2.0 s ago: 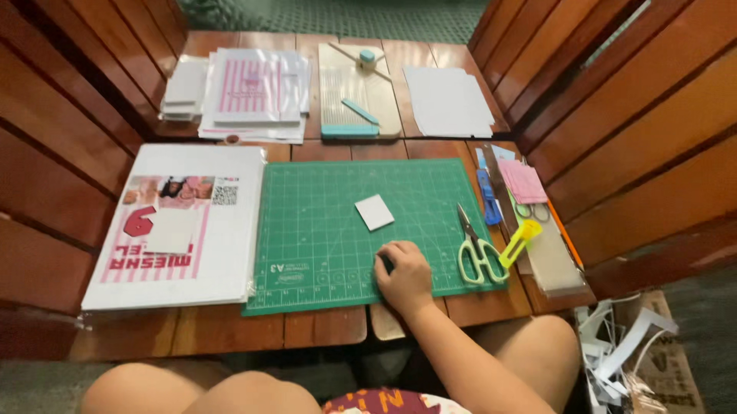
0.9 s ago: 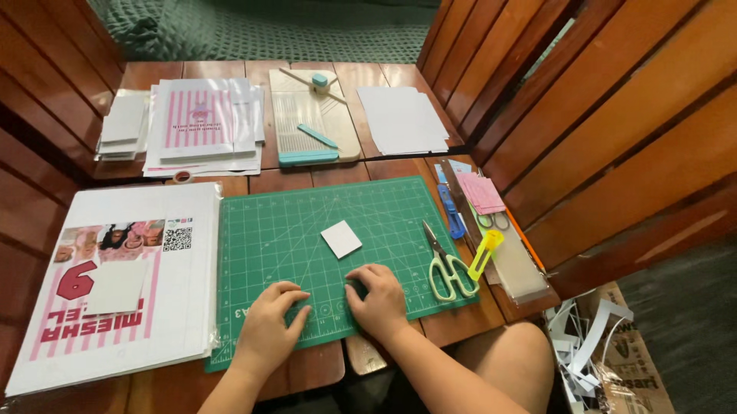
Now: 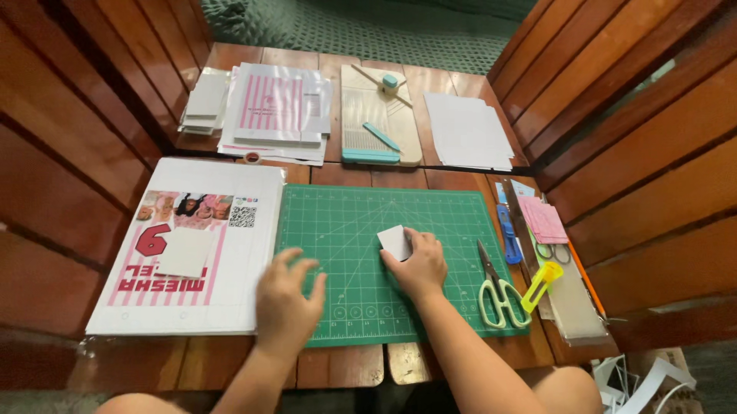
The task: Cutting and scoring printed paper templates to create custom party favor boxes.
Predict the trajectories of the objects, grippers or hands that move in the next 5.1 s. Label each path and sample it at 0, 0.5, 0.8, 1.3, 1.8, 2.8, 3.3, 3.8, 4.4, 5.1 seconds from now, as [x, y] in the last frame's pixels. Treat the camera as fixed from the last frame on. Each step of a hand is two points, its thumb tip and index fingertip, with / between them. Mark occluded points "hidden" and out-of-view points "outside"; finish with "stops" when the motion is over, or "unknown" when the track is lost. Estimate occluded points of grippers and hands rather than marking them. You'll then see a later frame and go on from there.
small white square pad: [394, 241] [392, 243] [392, 243] [393, 243] [393, 244] [396, 241] [399, 244] [398, 241] [280, 230] [228, 237]
pink printed template sheet with white square: [191, 244] [191, 244] [191, 244] [191, 244] [190, 245] [187, 241] [194, 234] [198, 228] [159, 206] [148, 208]
left hand: [321, 278]/[311, 265] [277, 287]/[245, 264] [230, 270]/[189, 247] [242, 336]/[239, 290] [224, 316]/[231, 313] [162, 331]/[116, 315] [184, 293]/[146, 297] [178, 291]/[150, 291] [125, 283]/[92, 272] [116, 286]/[85, 275]
right hand: [385, 253]/[406, 232] [382, 252]/[406, 232] [384, 254]/[407, 232] [382, 253]/[407, 231] [383, 253]/[407, 231] [382, 254]/[405, 231] [392, 249]/[411, 224] [393, 245]/[407, 216] [292, 229]/[302, 211] [226, 211]/[227, 206]

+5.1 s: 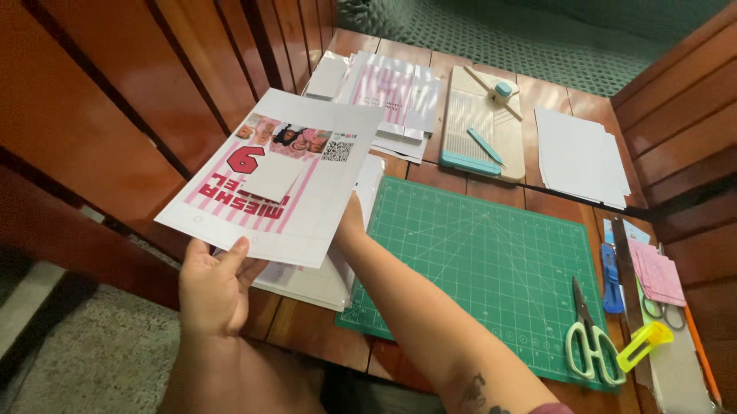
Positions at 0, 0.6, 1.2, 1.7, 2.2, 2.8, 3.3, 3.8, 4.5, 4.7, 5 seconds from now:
small white square pad: [327, 213] [287, 210] stops
pink printed template sheet with white square: [280, 174] [465, 245] [467, 254] stops
scissors with light green handles: [588, 331] [588, 331] [588, 331] [588, 331] [588, 331] [588, 331] [588, 331] [586, 318] [692, 364] [676, 374] [689, 381]
yellow utility knife: [644, 345] [644, 345] [644, 345] [644, 345] [644, 345] [644, 345] [644, 345] [644, 345] [644, 345] [644, 345] [627, 334]
left hand: [243, 237]/[219, 220] [403, 263]/[393, 245] [400, 239]/[391, 220] [398, 234]/[391, 216] [399, 231]/[393, 219] [395, 228]/[388, 216] [445, 281]/[434, 248] [455, 293]/[423, 248] stops
right hand: [328, 188]/[330, 184] [562, 261]/[577, 253] [535, 304]/[557, 282] [543, 303]/[558, 283] [541, 299]/[550, 288] [556, 310]/[573, 296] [613, 336]/[618, 327] [568, 313]/[572, 302] [677, 337]/[690, 322] [675, 356]/[676, 339] [644, 336]/[627, 317]

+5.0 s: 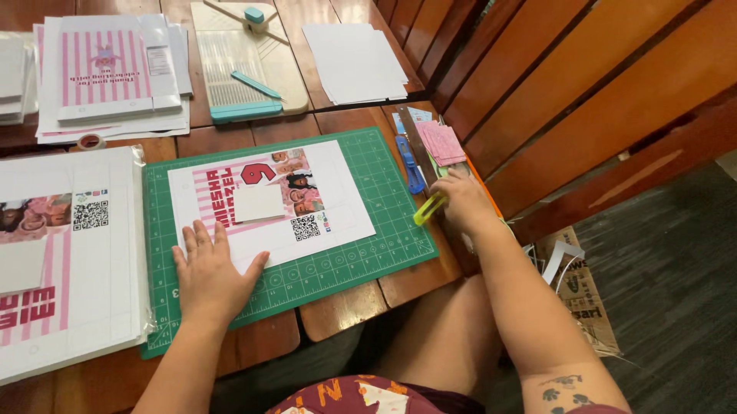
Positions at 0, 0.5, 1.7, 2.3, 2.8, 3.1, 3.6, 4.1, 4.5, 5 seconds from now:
yellow utility knife: [431, 207] [457, 206] [371, 223] [378, 215] [380, 215] [380, 215] [379, 224] [367, 240] stops
metal ruler: [425, 167] [428, 175] [335, 191] stops
left hand: [266, 254]/[217, 225] [267, 252]/[218, 224] [316, 211]/[304, 180] [333, 203]/[322, 153] [332, 202]/[322, 152] [333, 202]/[323, 152] [336, 204]/[322, 153] [342, 209]/[324, 152] stops
right hand: [446, 201]/[432, 192] [443, 215]/[457, 213] [360, 242]/[361, 228] [363, 245]/[357, 226] [363, 245]/[357, 232] [363, 245]/[358, 232] [364, 249]/[361, 237] [354, 265]/[359, 242] [354, 265]/[359, 246] [355, 264]/[359, 249]

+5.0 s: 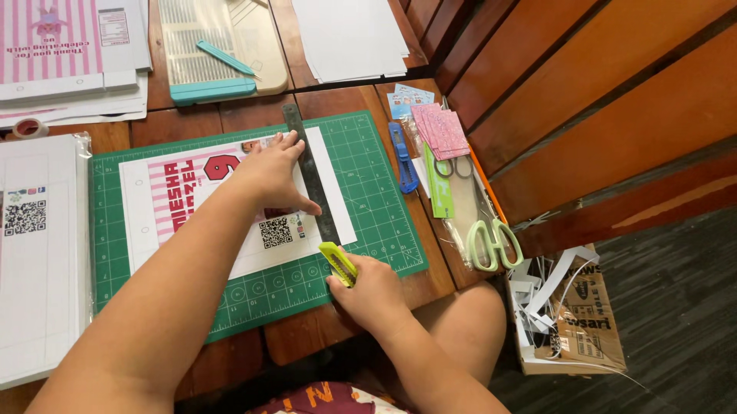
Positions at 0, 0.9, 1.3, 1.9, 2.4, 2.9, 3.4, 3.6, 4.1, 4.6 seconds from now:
yellow utility knife: [337, 265] [377, 240] [391, 227] [388, 195] [380, 195] [322, 147] stops
left hand: [322, 215]/[303, 144] [334, 223]/[302, 144] [333, 224]/[302, 143] [332, 222]/[301, 142] [332, 222]/[301, 143] [323, 205]/[303, 142] [310, 184]/[299, 141] [312, 181]/[299, 143] [297, 165]/[299, 140] [290, 165]/[300, 140]
right hand: [332, 279]/[339, 258] [380, 256]/[379, 210] [399, 226]/[391, 206] [392, 195]/[381, 199] [380, 201]/[376, 193] [324, 163]/[324, 137] [324, 163]/[320, 138] [322, 162]/[320, 137] [322, 158]/[319, 138] [323, 154]/[317, 140]

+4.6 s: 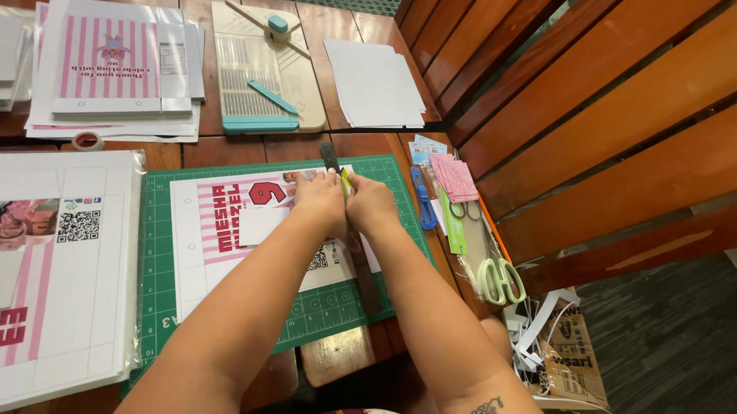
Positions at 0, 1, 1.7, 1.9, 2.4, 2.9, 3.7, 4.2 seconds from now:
yellow utility knife: [347, 185] [363, 239] [378, 287] [381, 286] [376, 263] [395, 248] [431, 251] [434, 252]
metal ruler: [350, 230] [350, 224] [350, 226] [348, 226] [347, 224] [364, 216] [413, 208] [413, 208]
left hand: [340, 198]/[345, 177] [363, 248]/[337, 178] [365, 253]/[338, 184] [362, 255]/[338, 188] [352, 247]/[325, 210] [346, 233]/[336, 211] [376, 260]/[384, 236] [368, 258]/[378, 237]
right hand: [353, 190]/[346, 177] [374, 252]/[365, 232] [391, 303]/[381, 278] [393, 304]/[384, 277] [357, 295]/[381, 274] [379, 271]/[385, 270] [407, 265]/[413, 265] [409, 266]/[417, 264]

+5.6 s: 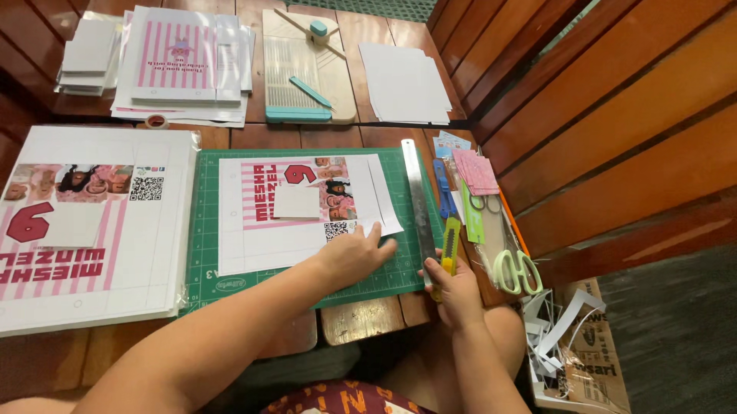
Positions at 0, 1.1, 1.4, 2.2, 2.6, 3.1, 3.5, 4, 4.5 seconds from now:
pink printed template sheet with white square: [306, 212] [290, 219] [298, 225] [296, 219] stops
yellow utility knife: [449, 250] [436, 264] [423, 274] [417, 281] [419, 283] stops
metal ruler: [419, 212] [391, 228] [373, 240] stops
left hand: [378, 254]/[392, 244] [283, 287]/[295, 297] [271, 297]/[285, 296] [380, 261]/[367, 223] stops
right hand: [427, 260]/[434, 252] [415, 288]/[423, 272] [402, 299]/[408, 278] [401, 301]/[404, 293] stops

